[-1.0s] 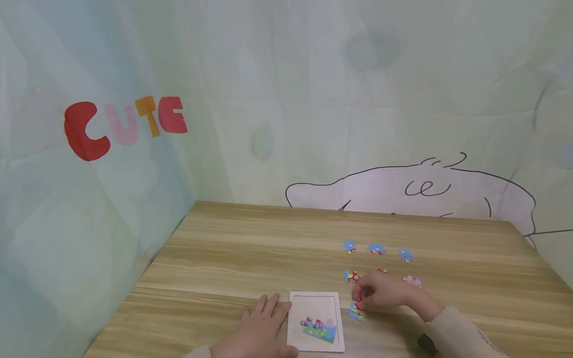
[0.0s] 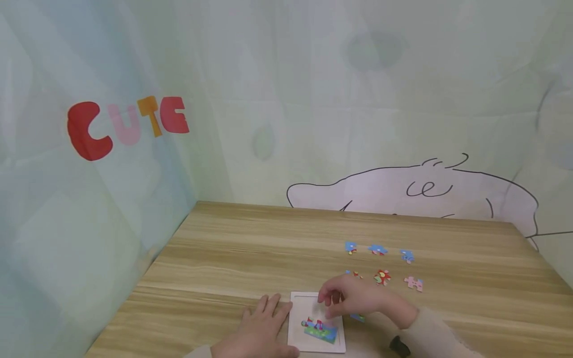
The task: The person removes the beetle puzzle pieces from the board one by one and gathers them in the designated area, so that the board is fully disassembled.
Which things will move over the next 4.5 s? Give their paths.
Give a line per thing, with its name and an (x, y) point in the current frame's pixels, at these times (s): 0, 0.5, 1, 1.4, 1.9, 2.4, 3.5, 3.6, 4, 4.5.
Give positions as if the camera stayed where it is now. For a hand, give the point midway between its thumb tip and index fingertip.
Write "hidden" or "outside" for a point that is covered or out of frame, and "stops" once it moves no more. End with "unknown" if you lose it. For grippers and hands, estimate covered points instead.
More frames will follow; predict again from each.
green and purple edge puzzle piece: (313, 327) (311, 327) (311, 327) (311, 327) (311, 330) (312, 331) (316, 334) (316, 334) (330, 328) (367, 314)
right hand: (312, 307) (301, 321) (301, 326) (302, 326) (302, 328) (303, 327) (304, 326) (304, 325) (316, 315) (355, 307)

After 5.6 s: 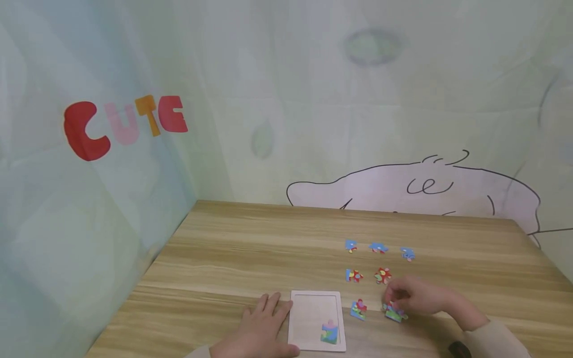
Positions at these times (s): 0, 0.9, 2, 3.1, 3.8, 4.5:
right hand: (378, 305) (374, 302) (332, 309) (315, 331) stops

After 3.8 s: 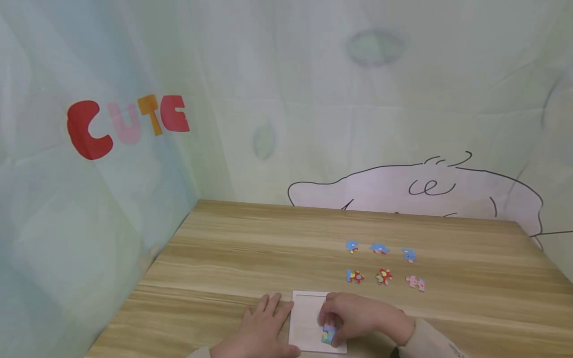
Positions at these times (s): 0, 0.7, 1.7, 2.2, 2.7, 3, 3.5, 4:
blue-green corner puzzle piece with pink tab: (329, 333) (328, 334) (352, 320) (385, 313) (413, 313) (423, 315) (429, 318) (428, 317)
right hand: (317, 332) (315, 330) (339, 317) (370, 307) (399, 305) (408, 309) (413, 313) (412, 312)

